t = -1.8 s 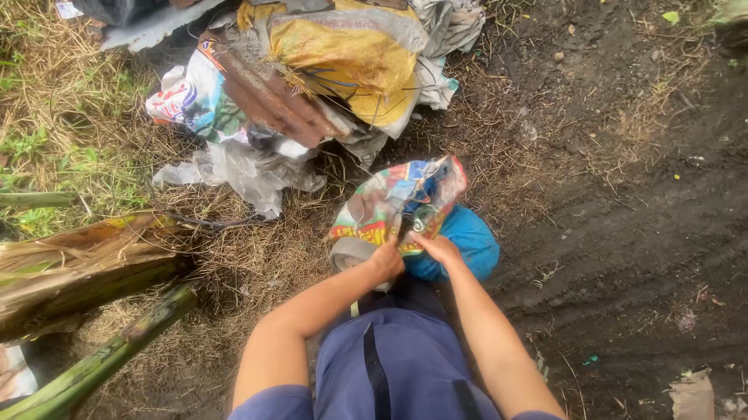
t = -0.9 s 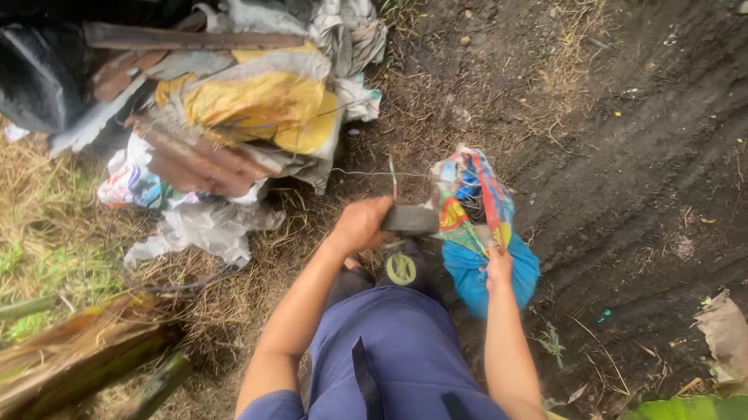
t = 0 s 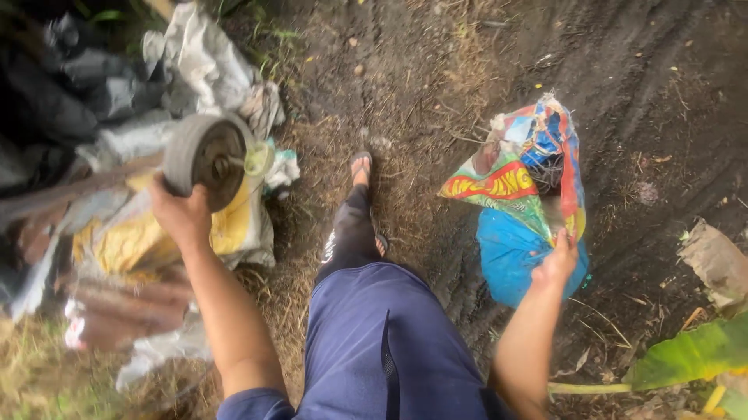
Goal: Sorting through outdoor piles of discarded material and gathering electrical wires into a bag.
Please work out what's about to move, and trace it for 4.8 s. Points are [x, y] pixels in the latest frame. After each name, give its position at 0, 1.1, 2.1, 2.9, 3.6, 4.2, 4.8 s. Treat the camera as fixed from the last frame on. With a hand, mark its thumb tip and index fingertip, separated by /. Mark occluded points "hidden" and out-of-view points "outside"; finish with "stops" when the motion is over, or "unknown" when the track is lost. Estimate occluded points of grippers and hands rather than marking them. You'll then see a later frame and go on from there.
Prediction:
colorful printed sack: [524, 173] [655, 79] outside outside outside outside outside
blue plastic bag: [520, 257] [646, 163] outside outside outside outside outside
small gray wheel: [207, 161] outside outside outside outside outside outside
left hand: [198, 186]/[167, 171] outside outside outside outside outside outside
right hand: [566, 228]/[567, 223] [680, 135]/[680, 134] outside outside outside outside outside

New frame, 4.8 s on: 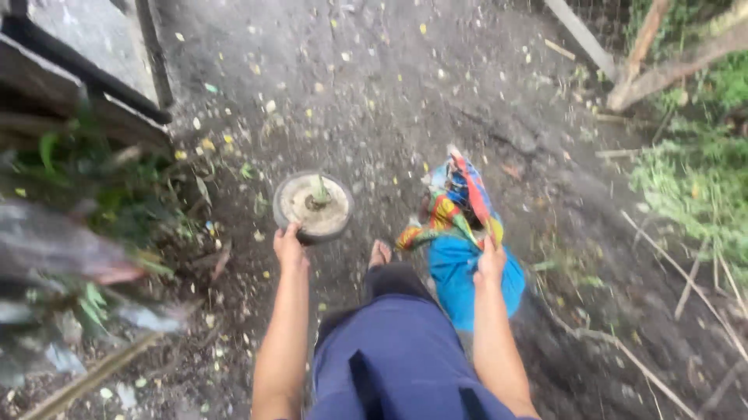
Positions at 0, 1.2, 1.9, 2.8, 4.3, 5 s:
colorful printed sack: [456, 208] outside outside outside outside outside
blue plastic bag: [470, 280] outside outside outside outside outside
small gray wheel: [313, 207] outside outside outside outside outside
left hand: [302, 225]/[296, 223] outside outside outside outside outside
right hand: [489, 234]/[487, 231] outside outside outside outside outside

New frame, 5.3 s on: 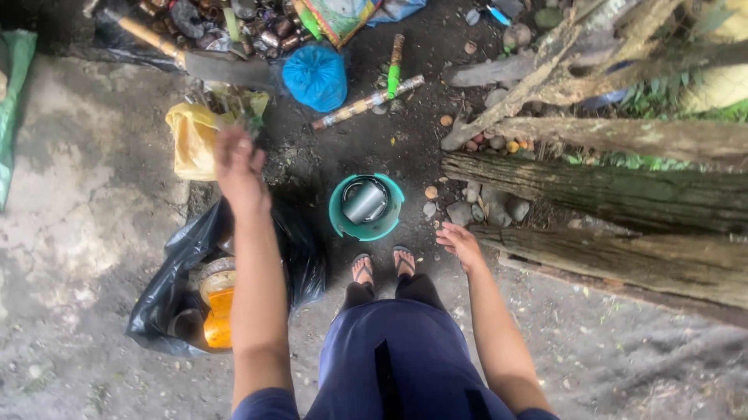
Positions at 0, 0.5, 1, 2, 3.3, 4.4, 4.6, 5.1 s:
small gray wheel: [231, 72] [282, 146] [321, 202] hidden hidden hidden hidden hidden
left hand: [242, 140]/[219, 129] [392, 241]/[384, 225] [475, 348]/[480, 326] outside outside outside outside outside
right hand: [444, 229]/[442, 223] [470, 282]/[470, 274] outside outside outside outside outside outside

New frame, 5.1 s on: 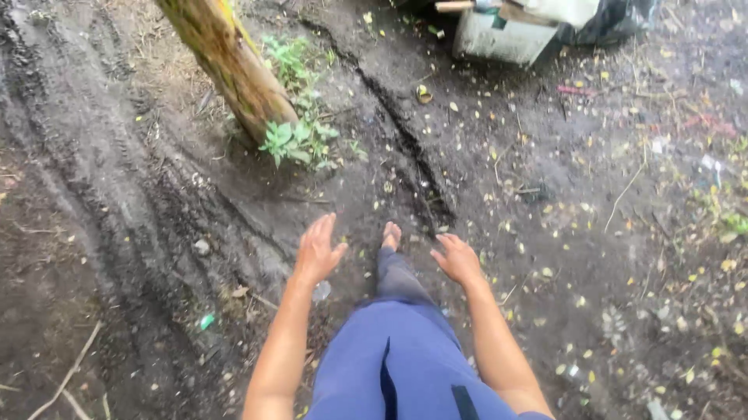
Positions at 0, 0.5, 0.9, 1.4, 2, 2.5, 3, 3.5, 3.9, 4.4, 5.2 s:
left hand: [345, 246]/[333, 214] [325, 93]/[307, 73] outside outside outside outside outside outside outside outside outside
right hand: [431, 252]/[437, 233] [407, 66]/[410, 50] outside outside outside outside outside outside outside outside outside

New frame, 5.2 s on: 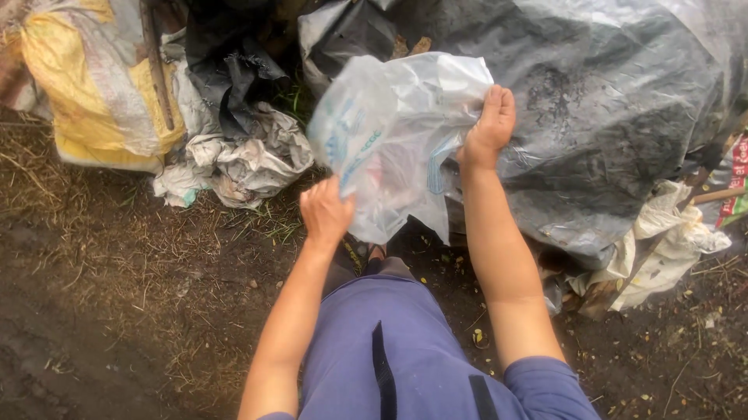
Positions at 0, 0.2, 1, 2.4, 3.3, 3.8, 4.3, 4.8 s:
clear plastic bag with blue print: [397, 140] [386, 151] [292, 183] [252, 214] [148, 145] [96, 116] [15, 77] [49, 136]
left hand: [351, 191]/[337, 178] [279, 175]/[282, 178] [164, 205]/[168, 194] [236, 288]/[218, 271] [109, 360]/[100, 356] outside outside [15, 43]/[1, 38]
right hand: [500, 88]/[484, 98] [502, 103]/[491, 117] [389, 153]/[421, 117] [252, 219]/[244, 215] [156, 148]/[172, 141] [123, 161]/[143, 147] [71, 149]/[86, 142] [65, 200]/[80, 192]

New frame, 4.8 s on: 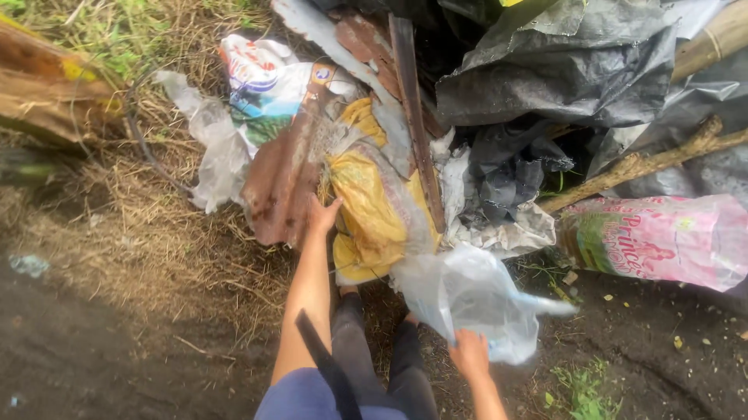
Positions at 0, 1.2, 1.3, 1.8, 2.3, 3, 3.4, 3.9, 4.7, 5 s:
clear plastic bag with blue print: [473, 301] [475, 367] [472, 376] [498, 391] [562, 302] [493, 243] stops
torn yellow sack of electrical wires: [376, 192] [416, 180] [426, 185] [420, 188] [426, 178] [407, 187] [401, 185] [504, 177] [508, 294] [477, 286]
rusty corrugated metal sheet: [290, 169] [307, 202] [307, 202] [307, 202] [307, 202] [312, 173] [342, 167] [286, 184] [255, 170] [255, 170]
yellow and white bundled sack: [356, 257] [356, 257] [356, 257] [356, 257] [356, 257] [356, 257] [356, 257] [356, 257] [360, 233] [393, 265]
left hand: [343, 197]/[310, 189] [428, 185]/[417, 172] [432, 179]/[426, 170] [449, 229]/[428, 211] [460, 222]/[439, 219] [306, 176]/[300, 177] [343, 187]/[339, 191] [268, 192]/[245, 182] [337, 229]/[309, 207] [378, 272]/[360, 267]
right hand: [451, 345]/[454, 333] [460, 399]/[462, 387] [455, 414]/[457, 403] [486, 380]/[494, 380] [443, 253]/[473, 230] [420, 219]/[422, 217] [414, 239]/[413, 233] [569, 227]/[573, 210] [558, 352]/[561, 344] [490, 355]/[498, 351]

